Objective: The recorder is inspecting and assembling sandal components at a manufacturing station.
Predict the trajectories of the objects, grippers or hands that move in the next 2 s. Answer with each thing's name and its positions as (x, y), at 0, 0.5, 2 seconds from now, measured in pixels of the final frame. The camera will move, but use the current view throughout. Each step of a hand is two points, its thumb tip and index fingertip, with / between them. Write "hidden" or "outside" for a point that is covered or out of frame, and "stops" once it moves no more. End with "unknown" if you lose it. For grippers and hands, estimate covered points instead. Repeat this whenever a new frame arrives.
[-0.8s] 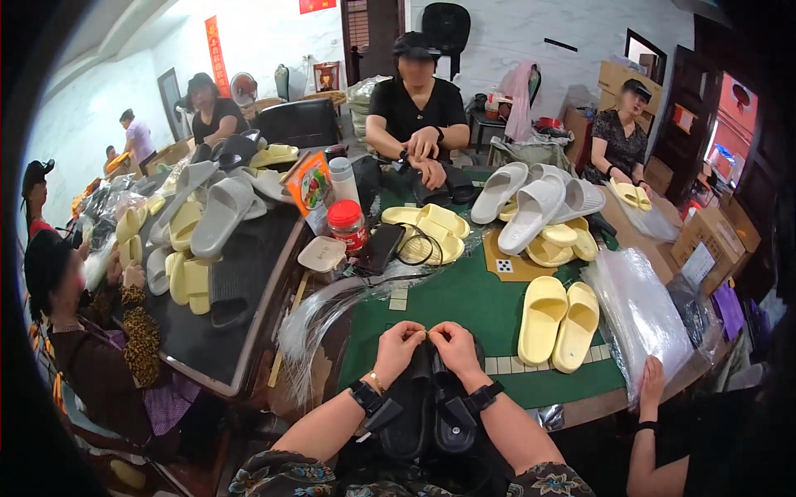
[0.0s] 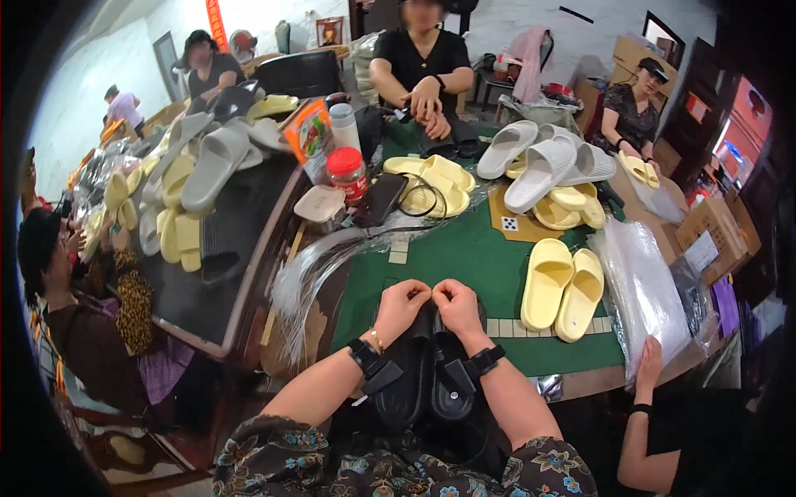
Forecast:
pair of black sandals: (427, 367) (426, 365) (538, 271)
left hand: (427, 293)/(424, 289) (429, 288)/(427, 282) (227, 276)/(225, 263)
right hand: (436, 292)/(436, 292) (440, 284)/(441, 281) (541, 255)/(548, 270)

